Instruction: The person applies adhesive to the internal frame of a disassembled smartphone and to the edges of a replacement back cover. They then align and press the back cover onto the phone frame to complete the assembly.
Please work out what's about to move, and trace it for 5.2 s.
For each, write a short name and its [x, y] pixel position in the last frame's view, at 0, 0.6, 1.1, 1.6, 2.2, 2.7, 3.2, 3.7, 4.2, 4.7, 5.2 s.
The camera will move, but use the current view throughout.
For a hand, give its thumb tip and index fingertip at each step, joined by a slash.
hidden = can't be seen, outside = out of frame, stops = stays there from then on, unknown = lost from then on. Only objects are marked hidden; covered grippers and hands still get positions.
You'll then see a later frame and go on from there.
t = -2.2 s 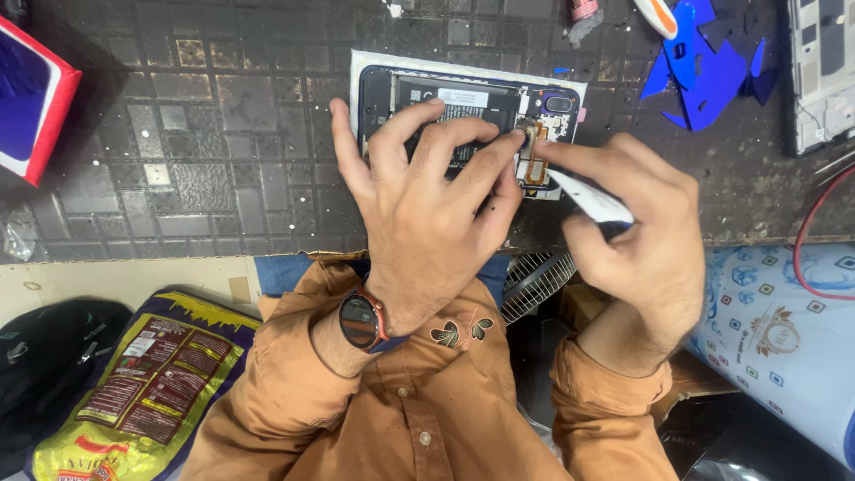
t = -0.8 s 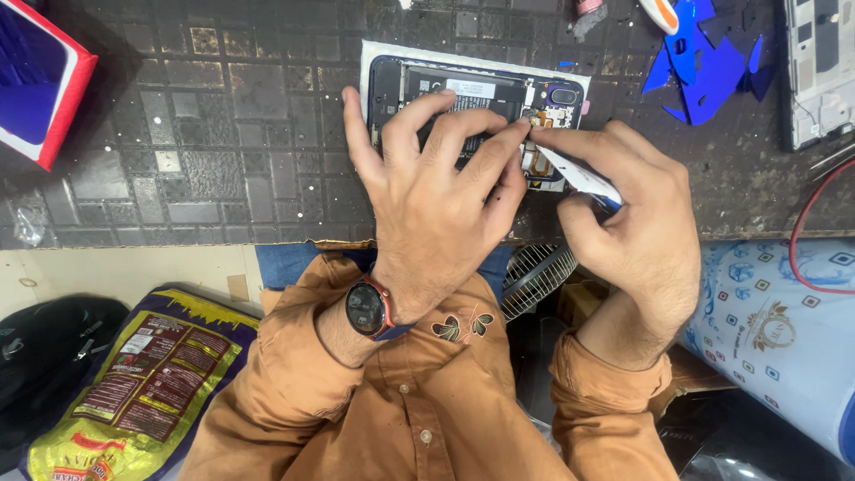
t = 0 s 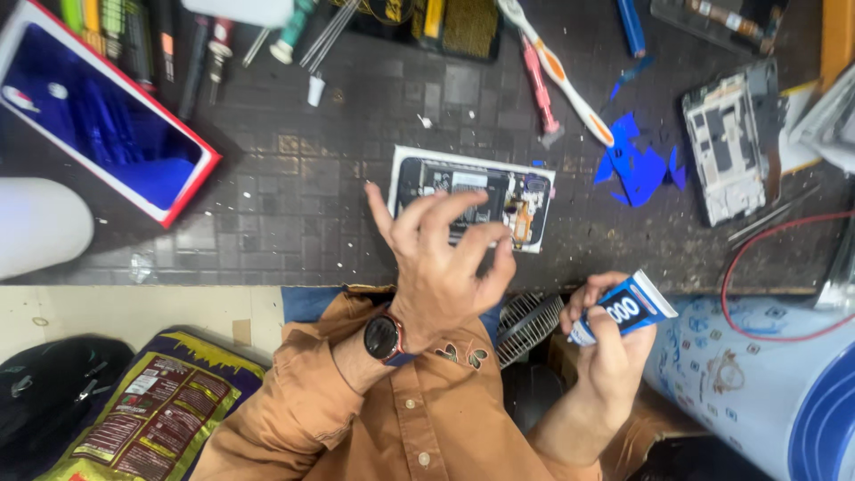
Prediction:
blue and white T-7000 glue tube: [623, 309] [607, 309] [519, 188] [490, 187] [476, 197] [474, 209] [472, 220] [481, 225] [493, 226] [505, 226] [519, 229]
left hand: [504, 238]/[497, 235] [423, 240]/[396, 136] [427, 246]/[405, 148] stops
right hand: [592, 307]/[597, 283] [608, 326]/[622, 291] [551, 196]/[535, 170] [522, 183]/[504, 167] [505, 194]/[489, 178] [500, 204]/[490, 190] [496, 213]/[486, 201] [506, 216]/[494, 203] [521, 221]/[507, 205] [533, 222]/[517, 206] [548, 225]/[531, 209]

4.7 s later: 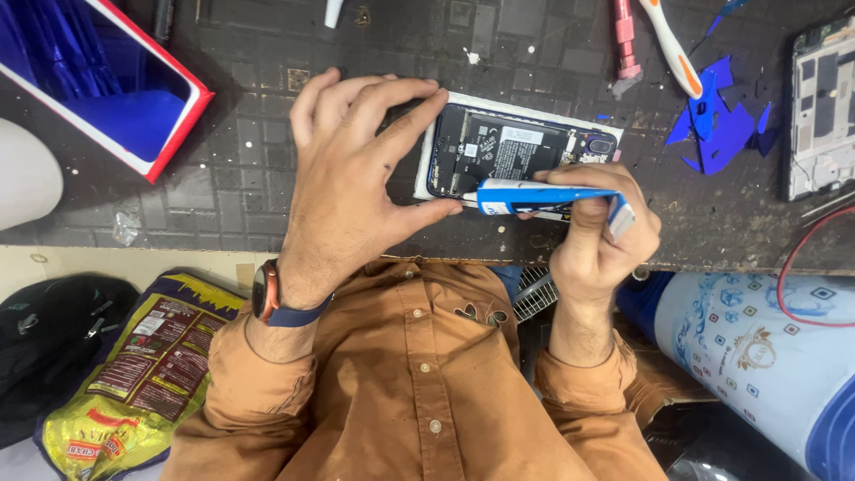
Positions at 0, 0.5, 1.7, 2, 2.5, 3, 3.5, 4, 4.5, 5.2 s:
blue and white T-7000 glue tube: [548, 196] [563, 200] [593, 208] [599, 210] [608, 212] [625, 215] [630, 214] [638, 216] [651, 223] [661, 223]
right hand: [586, 195]/[560, 174] [602, 199]/[575, 178] [637, 213]/[604, 188] [642, 215]/[611, 190] [653, 218]/[621, 194] [667, 220]/[631, 197] [673, 222]/[640, 201] [682, 223]/[645, 204] [694, 230]/[656, 208] [707, 233]/[670, 213]

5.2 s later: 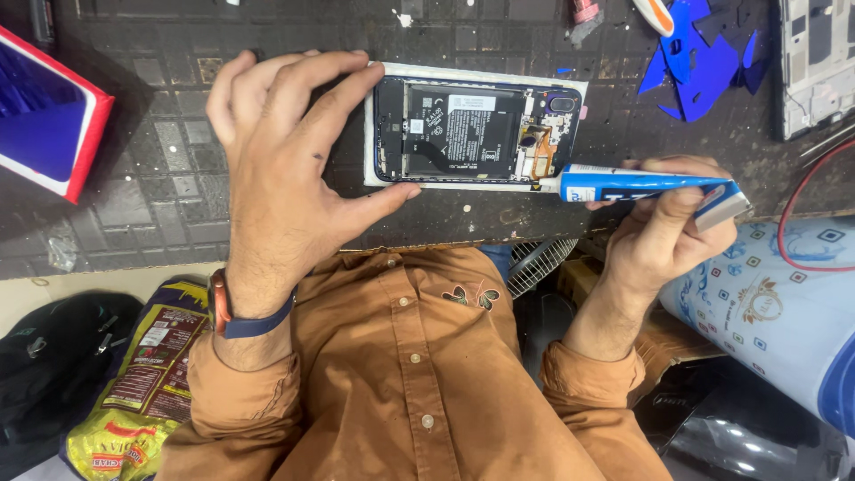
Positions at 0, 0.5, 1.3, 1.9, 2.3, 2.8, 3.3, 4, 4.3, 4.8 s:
blue and white T-7000 glue tube: [645, 184] [659, 189] [677, 188] [677, 183] [683, 174] [685, 170] [689, 159] [733, 85] [538, 65] [454, 90]
right hand: [694, 191]/[656, 171] [710, 194]/[666, 176] [727, 196]/[684, 176] [727, 189]/[685, 167] [732, 183]/[688, 165] [734, 178]/[696, 157] [740, 172]/[702, 152] [796, 94]/[760, 59] [591, 45]/[559, 30] [484, 69]/[474, 61]

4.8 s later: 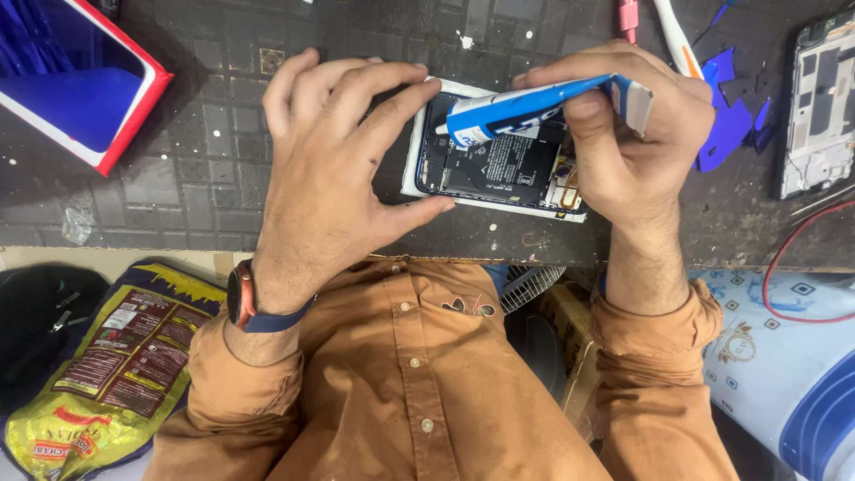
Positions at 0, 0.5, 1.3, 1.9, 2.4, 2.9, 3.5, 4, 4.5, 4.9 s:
blue and white T-7000 glue tube: [532, 107] [526, 107] [539, 89] [544, 78] [557, 74] [564, 71] [571, 73] [573, 74] [595, 77] [600, 79]
right hand: [574, 92]/[550, 83] [567, 90]/[545, 81] [585, 76]/[556, 64] [586, 72]/[559, 50] [599, 63]/[564, 52] [613, 61]/[579, 51] [624, 61]/[583, 51] [626, 57]/[594, 53] [647, 65]/[604, 57] [658, 65]/[617, 56]

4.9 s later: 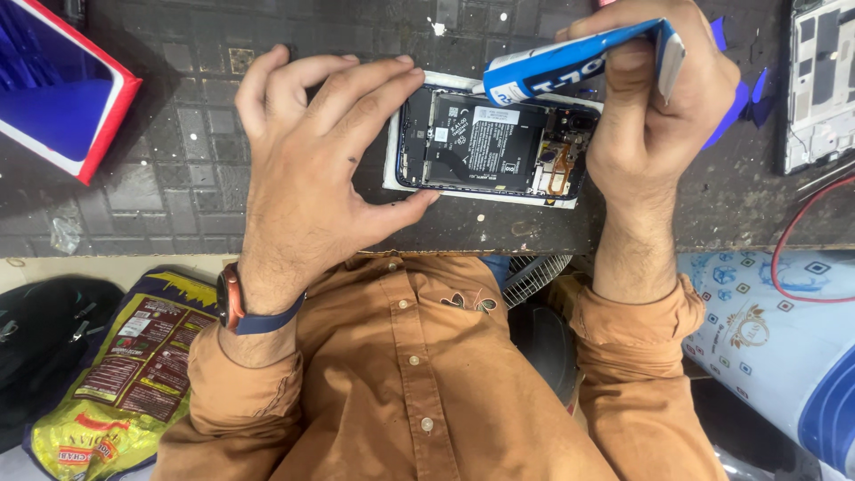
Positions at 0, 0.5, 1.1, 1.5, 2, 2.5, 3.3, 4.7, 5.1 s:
blue and white T-7000 glue tube: [574, 60] [587, 60] [598, 63] [608, 63] [620, 67] [634, 71] [657, 78] [686, 97] [688, 101]
right hand: [629, 41]/[592, 36] [643, 43]/[599, 33] [659, 53]/[620, 33] [672, 54]/[635, 33] [684, 62]/[653, 39] [695, 64]/[671, 56] [726, 78]/[702, 93] [746, 105]/[712, 86] [754, 98]/[723, 105]

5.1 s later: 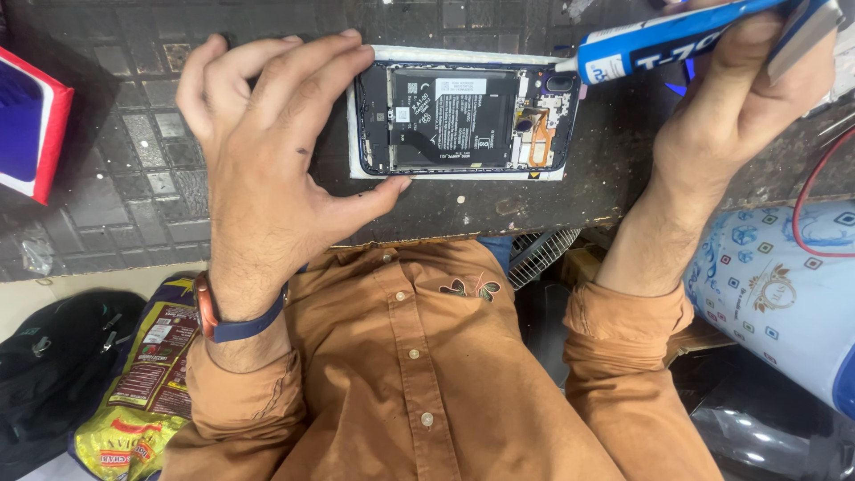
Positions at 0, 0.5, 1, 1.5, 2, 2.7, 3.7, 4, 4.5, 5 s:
blue and white T-7000 glue tube: [683, 37] [700, 40] [717, 44] [712, 50] [712, 55] [705, 71] [697, 82] [693, 85] [665, 95] [663, 96]
right hand: [760, 23]/[726, 38] [768, 32]/[731, 42] [786, 46]/[750, 45] [788, 54]/[743, 65] [790, 55]/[744, 63] [788, 59]/[739, 58] [776, 66]/[729, 54] [768, 65]/[713, 54] [741, 51]/[683, 62] [739, 54]/[682, 64]

